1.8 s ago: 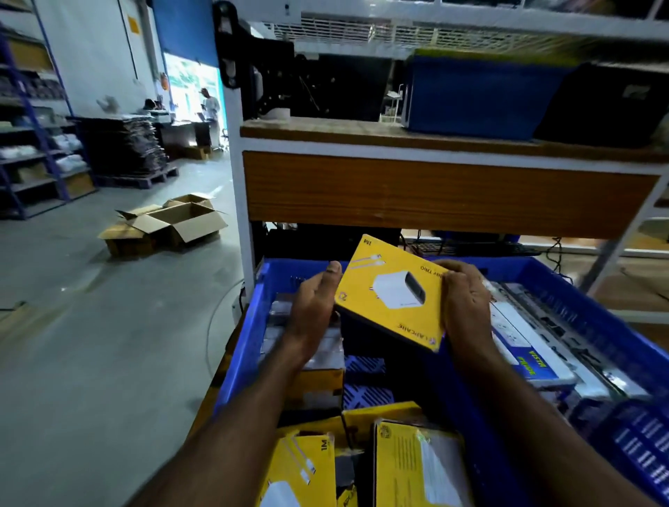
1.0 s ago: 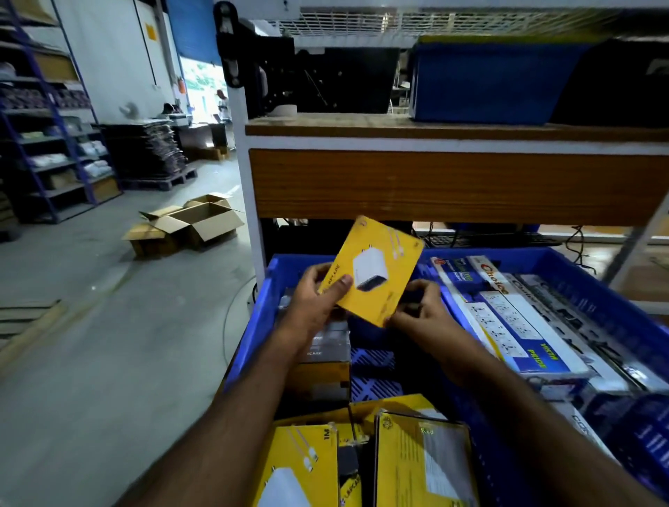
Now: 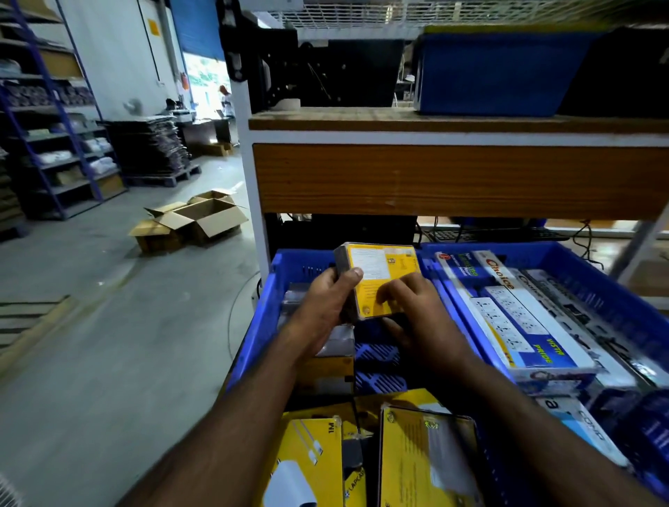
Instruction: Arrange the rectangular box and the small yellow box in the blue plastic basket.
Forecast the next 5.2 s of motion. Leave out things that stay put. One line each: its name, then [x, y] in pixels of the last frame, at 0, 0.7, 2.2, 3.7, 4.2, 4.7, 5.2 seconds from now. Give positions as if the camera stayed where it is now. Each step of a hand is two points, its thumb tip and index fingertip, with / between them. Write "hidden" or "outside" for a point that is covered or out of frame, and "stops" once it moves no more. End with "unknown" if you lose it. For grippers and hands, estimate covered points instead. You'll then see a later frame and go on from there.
yellow charger box: [380, 279] [390, 256] [325, 350] [323, 361] [321, 374] stops
yellow charger box: [319, 413] [319, 413] hidden hidden [307, 400] [303, 371] [368, 285]
left hand: [360, 269]/[365, 270] [356, 269]/[365, 272] [336, 333]/[341, 302] [312, 368]/[316, 330] [327, 274]/[315, 280] [281, 233]/[297, 243] [326, 275]/[332, 286]
right hand: [381, 321]/[379, 298] [396, 281]/[400, 269] [356, 326]/[352, 300] unknown

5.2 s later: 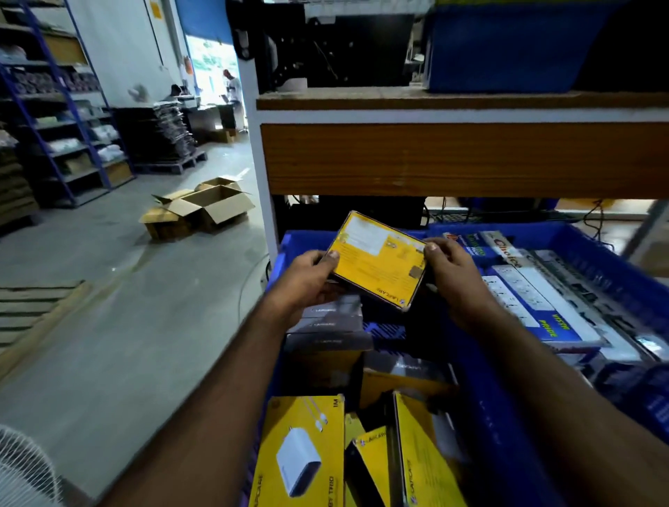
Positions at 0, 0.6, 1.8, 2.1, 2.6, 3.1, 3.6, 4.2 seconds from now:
yellow charger box: [378, 260] [362, 249] [368, 279] [372, 286] [376, 288] [380, 286] [396, 290] [443, 275]
yellow charger box: [408, 378] [408, 378] [408, 378] [408, 378] [408, 378] [408, 378] [409, 394] [425, 475]
left hand: [337, 253]/[342, 264] [311, 238]/[320, 242] [327, 242]/[337, 254] [320, 333]/[318, 349] [354, 352]/[345, 332] [340, 345]/[339, 322] [377, 389]/[372, 339] [383, 291]/[367, 325]
right hand: [430, 243]/[419, 245] [424, 270]/[399, 246] [391, 264]/[390, 254] [387, 263]/[393, 252] [387, 264]/[395, 252] [387, 265]/[398, 255] [410, 279]/[428, 269] [462, 269]/[479, 260]

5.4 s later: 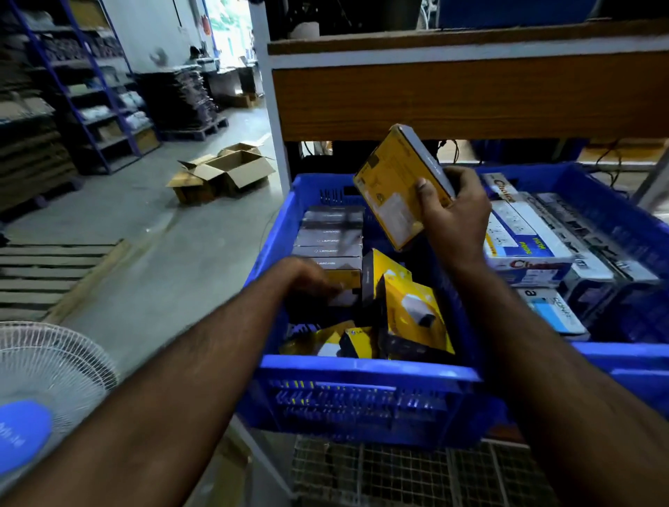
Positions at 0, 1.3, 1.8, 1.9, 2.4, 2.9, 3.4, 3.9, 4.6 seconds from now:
yellow charger box: [402, 187] [316, 272] [327, 281] stops
yellow charger box: [319, 341] [319, 341] [319, 341] [319, 341] [323, 349] [324, 346] [327, 322] [341, 207] [378, 197]
left hand: [341, 290]/[323, 308] [371, 334]/[356, 346] [339, 327]/[327, 337] [341, 321]/[333, 330] [327, 332]/[321, 337] [337, 352]/[307, 345] [347, 292]/[322, 288] [315, 173]/[317, 197] [349, 196]/[358, 207]
right hand: [422, 178]/[438, 172] [341, 277]/[340, 255] [350, 246]/[359, 247] [359, 250]/[370, 254] [361, 262]/[372, 263] [362, 258]/[369, 260] [361, 261]/[365, 261] [391, 189]/[388, 210] [408, 186]/[417, 176]

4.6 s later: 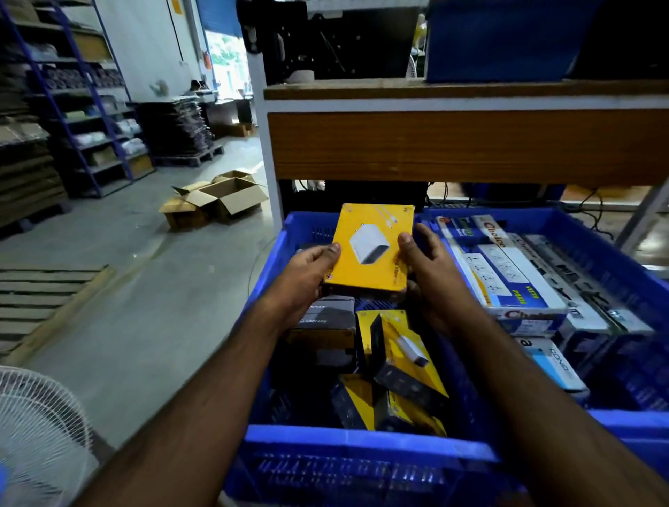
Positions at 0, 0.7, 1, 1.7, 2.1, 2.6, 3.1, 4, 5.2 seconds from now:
yellow charger box: [408, 364] [408, 364] [408, 364] [408, 364] [408, 364] [408, 364] [408, 364] [403, 353] [360, 239]
yellow charger box: [370, 248] [367, 273] [370, 272] [347, 278] [338, 292] [321, 338] [312, 364] stops
left hand: [341, 245]/[350, 254] [345, 262]/[352, 294] [349, 280]/[350, 297] [322, 259]/[314, 237] [321, 270]/[317, 239] [302, 326]/[305, 300] [298, 325]/[296, 305] [395, 324]/[379, 333] [315, 230]/[329, 227]
right hand: [401, 237]/[409, 225] [393, 240]/[387, 279] [396, 240]/[387, 279] [378, 264]/[378, 243] [363, 281]/[367, 261] [349, 340]/[344, 316] [358, 320]/[348, 312] [394, 268]/[390, 270] [384, 280]/[386, 215]

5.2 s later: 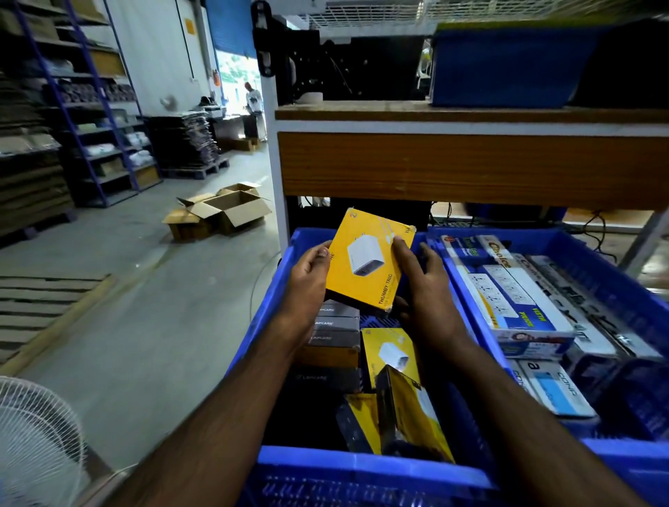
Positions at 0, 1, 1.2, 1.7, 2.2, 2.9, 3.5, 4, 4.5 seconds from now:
yellow charger box: [369, 258] [380, 248] [367, 268] [374, 260] [389, 275] [330, 315] [295, 352] [309, 375] [304, 387]
left hand: [324, 248]/[338, 245] [336, 260]/[340, 260] [341, 257]/[342, 254] [342, 273]/[346, 265] [361, 320]/[357, 298] [295, 332]/[299, 305] [291, 273]/[308, 273] [324, 365]/[322, 337] [288, 357]/[293, 330]
right hand: [391, 299]/[395, 235] [396, 269]/[409, 232] [407, 256]/[423, 227] [407, 263]/[410, 249] [417, 257]/[427, 239] [374, 303]/[372, 292] [347, 369]/[339, 334] [352, 385]/[352, 350] [346, 376]/[345, 366]

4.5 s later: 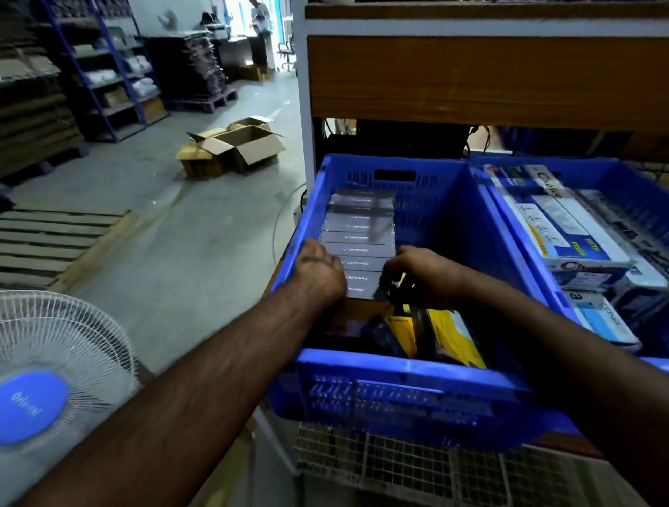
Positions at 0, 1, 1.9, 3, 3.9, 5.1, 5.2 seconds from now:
yellow charger box: [353, 300] [365, 310] [365, 310] [365, 310] [365, 310] hidden hidden
yellow charger box: [390, 337] [402, 333] [455, 186] [437, 171] [410, 200] [356, 317] [353, 319]
left hand: [325, 280]/[329, 255] [349, 311]/[362, 255] [395, 179]/[390, 205] [407, 190]/[414, 199] [371, 159]/[387, 172] [363, 278]/[366, 271] [365, 298]/[366, 275]
right hand: [386, 297]/[384, 288] [386, 326]/[379, 310] [490, 161]/[492, 130] [459, 199]/[469, 189] [448, 199]/[447, 201] [389, 318]/[396, 295] [381, 325]/[388, 297]

